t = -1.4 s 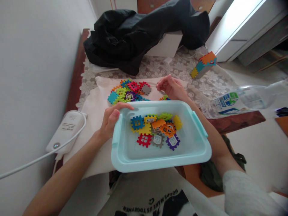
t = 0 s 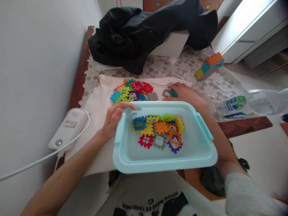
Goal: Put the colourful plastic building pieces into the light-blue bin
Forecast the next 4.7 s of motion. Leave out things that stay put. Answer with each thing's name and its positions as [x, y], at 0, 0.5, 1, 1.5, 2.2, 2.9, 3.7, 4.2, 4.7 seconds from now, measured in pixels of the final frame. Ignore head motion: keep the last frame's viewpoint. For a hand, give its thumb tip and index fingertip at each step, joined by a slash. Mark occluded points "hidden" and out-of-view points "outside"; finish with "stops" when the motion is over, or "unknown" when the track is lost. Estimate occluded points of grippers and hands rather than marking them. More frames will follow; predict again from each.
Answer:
teal and grey building pieces: [170, 93] [167, 94] [168, 87] [176, 94] [165, 120] stops
lime-green and blue building pieces: hidden hidden [169, 96] [169, 96] [169, 96] [167, 96] [170, 122] [174, 133] [174, 133]
right hand: [165, 99]/[166, 88] [162, 96]/[163, 94] [167, 83]/[169, 80] [180, 87]/[175, 83] [171, 102]/[169, 101] [165, 103]/[162, 99] [189, 91]/[175, 91] [158, 102]/[154, 99] [160, 103]/[157, 95]

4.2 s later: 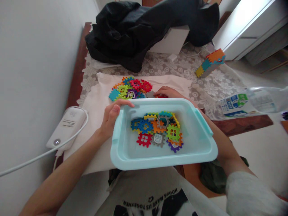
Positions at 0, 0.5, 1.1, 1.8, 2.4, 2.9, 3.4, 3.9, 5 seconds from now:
orange and red building pieces: [162, 96] [162, 95] [180, 81] [159, 142] stops
grey building pieces: [150, 95] [150, 95] [150, 95] [150, 95] [151, 97] [157, 93] [163, 89] [175, 87] [153, 128]
right hand: [158, 100]/[153, 97] [159, 101]/[156, 93] [184, 72]/[183, 73] unknown

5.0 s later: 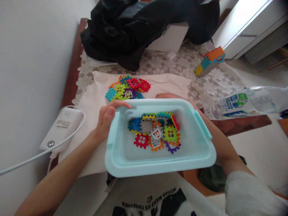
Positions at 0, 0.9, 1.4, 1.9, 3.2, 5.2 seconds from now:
purple window building pieces: hidden hidden hidden hidden [179, 79] [165, 130]
right hand: [159, 114]/[161, 110] [155, 98]/[157, 98] [156, 106]/[159, 101] [156, 108]/[150, 101] [179, 76]/[181, 73] [176, 110]/[173, 109]

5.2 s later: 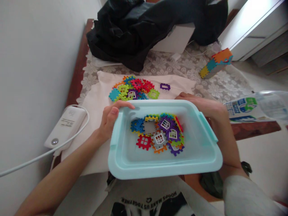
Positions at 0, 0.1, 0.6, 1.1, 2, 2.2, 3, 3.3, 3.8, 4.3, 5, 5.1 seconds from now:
light-blue plastic bin: [164, 138] [164, 138] [160, 138] [155, 140] [158, 140] [158, 140] [155, 141] [156, 141] [156, 141] [157, 142] [154, 143] [154, 143]
red and blue building pieces: hidden hidden hidden hidden [163, 127] [155, 128] stops
right hand: [180, 112]/[177, 111] [180, 113]/[177, 111] [178, 113]/[174, 113] [181, 117]/[181, 118] [191, 106]/[179, 96] [198, 93]/[193, 91] [170, 111]/[167, 108] [162, 105]/[155, 91] [156, 105]/[149, 97] [156, 103]/[152, 97] [156, 103]/[153, 100] [156, 103]/[153, 100]

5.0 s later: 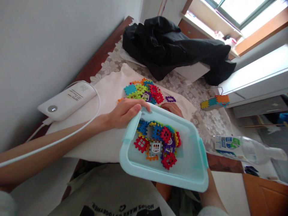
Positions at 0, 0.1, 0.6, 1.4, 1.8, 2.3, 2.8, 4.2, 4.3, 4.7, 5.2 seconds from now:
purple frame building piece: [171, 99] [171, 99] [171, 99] [171, 99] [171, 99] [171, 99] [170, 98] [171, 142] [171, 142] hidden hidden
stack of green, blue and orange pieces: hidden hidden hidden [172, 107] [197, 107] [182, 132] [173, 133] hidden hidden hidden hidden
right hand: [162, 113]/[160, 108] [162, 113]/[160, 108] [163, 113]/[161, 109] [172, 114]/[174, 108] [203, 113]/[191, 101] [211, 133]/[191, 126] [166, 111]/[164, 103] [164, 111]/[161, 106] [163, 112]/[162, 103] [161, 111]/[159, 103] [159, 113]/[154, 106]

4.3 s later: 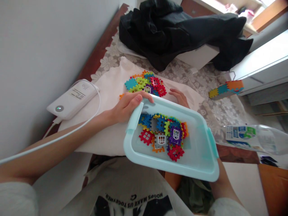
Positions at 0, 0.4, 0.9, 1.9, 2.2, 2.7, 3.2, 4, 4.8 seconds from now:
red and teal building pieces: [161, 90] [164, 95] [164, 94] [165, 94] [163, 96] [165, 96] [170, 99] [172, 100] [177, 102]
right hand: [167, 104]/[166, 95] [164, 104]/[162, 95] [163, 106]/[158, 99] [165, 104]/[162, 100] [166, 104]/[163, 101] [167, 104]/[163, 96] [168, 102]/[164, 98] [168, 105]/[168, 100] [174, 106]/[171, 103]

